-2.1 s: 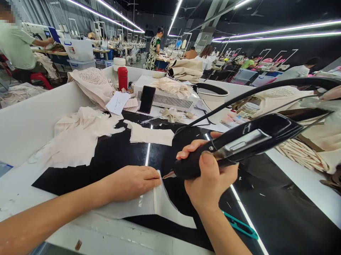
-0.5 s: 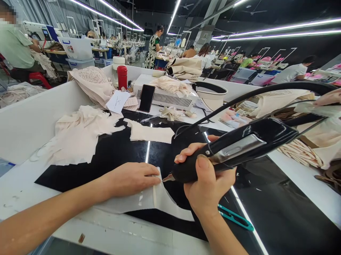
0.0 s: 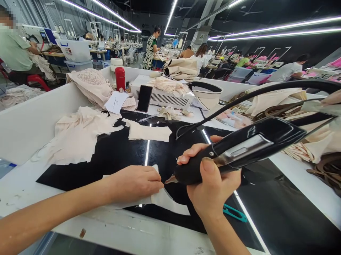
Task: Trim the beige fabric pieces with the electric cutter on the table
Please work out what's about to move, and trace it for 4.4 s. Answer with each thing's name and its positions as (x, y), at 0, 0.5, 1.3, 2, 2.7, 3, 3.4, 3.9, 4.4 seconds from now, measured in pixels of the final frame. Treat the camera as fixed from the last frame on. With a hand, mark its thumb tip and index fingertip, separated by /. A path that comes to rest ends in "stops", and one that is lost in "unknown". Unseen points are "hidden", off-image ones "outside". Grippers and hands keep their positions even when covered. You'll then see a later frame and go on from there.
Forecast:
black electric cutter: (239, 149) (230, 152) (237, 155) (291, 179) (317, 204) (281, 184) (270, 181) (254, 173) (261, 160)
beige fabric piece: (149, 193) (148, 191) (148, 191) (147, 192) (137, 186) (136, 185) (136, 185) (137, 185) (145, 192)
left hand: (156, 185)/(155, 190) (153, 189)/(159, 190) (153, 191)/(159, 191) (157, 194)/(162, 195) (162, 207)/(166, 206) (161, 204)/(166, 205) (162, 204)/(167, 204) (162, 204)/(167, 204) (153, 173)/(158, 176)
right hand: (200, 151)/(212, 139) (192, 154)/(204, 141) (196, 156)/(209, 143) (227, 175)/(240, 157) (239, 197)/(252, 174) (222, 183)/(230, 162) (215, 178)/(224, 160) (208, 171)/(218, 157) (210, 161)/(223, 156)

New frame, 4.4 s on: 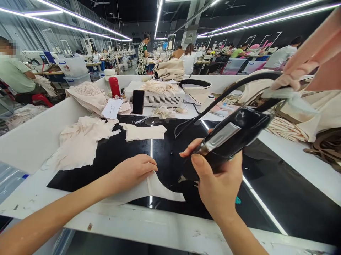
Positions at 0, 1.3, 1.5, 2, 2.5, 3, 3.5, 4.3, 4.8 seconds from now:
black electric cutter: (225, 140) (224, 120) stops
beige fabric piece: (145, 188) (143, 182) (138, 173) (140, 139) (147, 133) (145, 133) stops
left hand: (152, 170)/(157, 172) (148, 154)/(146, 162) (148, 142)/(142, 154) (134, 117)/(132, 129) (134, 123)/(132, 124) (133, 124)/(131, 125) (140, 135)/(143, 132) (99, 128)/(99, 128) (103, 126)/(99, 131)
right hand: (188, 147)/(202, 143) (153, 148)/(152, 158) (146, 143)/(144, 145) (147, 133)/(148, 135) (158, 124)/(160, 125) (158, 123)/(157, 123) (153, 134)/(153, 136) (147, 142)/(143, 139) (138, 149)/(135, 143)

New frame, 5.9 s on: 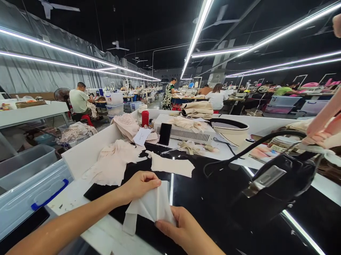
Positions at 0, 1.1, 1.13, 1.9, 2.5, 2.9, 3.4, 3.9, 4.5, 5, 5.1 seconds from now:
black electric cutter: (273, 188) (273, 188) (273, 188) (254, 179) (256, 203) (250, 218) (252, 218) (247, 214) (242, 217) (239, 218) (238, 218)
beige fabric piece: (153, 204) (170, 216) (170, 215) (172, 218) (171, 216) stops
left hand: (167, 180)/(157, 190) (177, 239)/(177, 232) (176, 239)/(178, 232) outside outside outside outside (191, 252)/(188, 252) (185, 253)/outside outside/(188, 254) outside/(188, 253)
right hand: (152, 223)/(169, 228) (188, 205)/(178, 205) (189, 206)/(178, 204) (223, 190)/(245, 167) (223, 204)/(243, 197) (227, 236)/(240, 197) (224, 226)/(239, 194) (219, 231)/(239, 197) (218, 225)/(239, 198) stops

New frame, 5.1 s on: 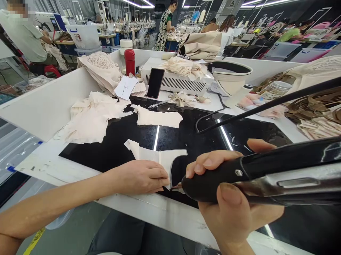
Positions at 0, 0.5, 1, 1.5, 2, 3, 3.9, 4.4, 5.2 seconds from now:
black electric cutter: (280, 177) (281, 177) (281, 174) (280, 171) (279, 170) (277, 172) (279, 151) (273, 151) (279, 149)
beige fabric piece: (159, 159) (158, 159) (157, 159) (157, 160) (158, 160) (159, 164) (149, 177) stops
left hand: (166, 187)/(169, 182) (166, 188)/(168, 182) (166, 187)/(168, 182) (166, 188)/(168, 182) (165, 188)/(168, 183) (164, 188)/(167, 184) (183, 184)/(185, 180) (181, 184)/(184, 179) (180, 184)/(182, 181)
right hand: (216, 176)/(252, 142) (214, 174)/(251, 143) (216, 171)/(251, 141) (217, 170)/(254, 141) (215, 168)/(249, 139) (216, 179)/(246, 142) (243, 147)/(275, 145) (235, 149)/(271, 149) (239, 147)/(269, 145)

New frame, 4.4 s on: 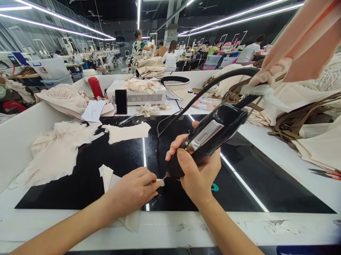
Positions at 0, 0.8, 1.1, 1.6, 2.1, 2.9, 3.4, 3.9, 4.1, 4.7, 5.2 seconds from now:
black electric cutter: (208, 139) (207, 137) (205, 140) (207, 138) (210, 142) (206, 142) (208, 141) (208, 141) (209, 141) (201, 138) (194, 139)
left hand: (158, 190)/(160, 184) (157, 190)/(159, 186) (158, 191)/(160, 186) (157, 191)/(159, 186) (157, 190)/(159, 186) (148, 187)/(152, 183) (145, 187)/(150, 190) (143, 190)/(149, 196) (144, 189)/(152, 192) stops
right hand: (172, 147)/(190, 140) (172, 145)/(189, 138) (171, 146)/(187, 139) (171, 146)/(188, 140) (175, 150)/(189, 145) (173, 150)/(187, 141) (169, 151)/(189, 143) (170, 150)/(188, 142) (170, 150)/(188, 144) (166, 148)/(182, 140) (159, 149)/(174, 144)

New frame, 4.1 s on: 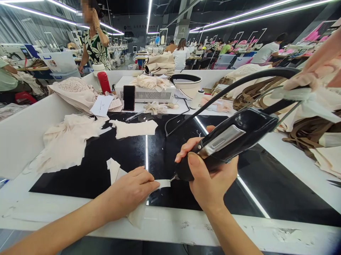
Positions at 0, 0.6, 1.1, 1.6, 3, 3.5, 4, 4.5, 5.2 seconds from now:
black electric cutter: (226, 142) (218, 138) (210, 139) (221, 142) (224, 149) (231, 157) (237, 164) (233, 166) (207, 143)
beige fabric piece: (135, 191) (135, 190) (135, 190) (135, 191) (134, 189) (133, 182) (132, 180) stops
left hand: (149, 186)/(157, 189) (150, 185)/(158, 188) (151, 186)/(159, 188) (150, 187)/(159, 188) (141, 186)/(152, 184) (136, 186)/(150, 183) (135, 185)/(148, 183) (163, 216)/(158, 188) (166, 217)/(158, 188)
right hand: (182, 149)/(202, 144) (179, 146)/(195, 140) (171, 146)/(186, 143) (182, 148)/(199, 138) (182, 156)/(204, 135) (179, 162)/(209, 140) (178, 165)/(211, 148) (182, 167)/(210, 146) (169, 148)/(190, 132)

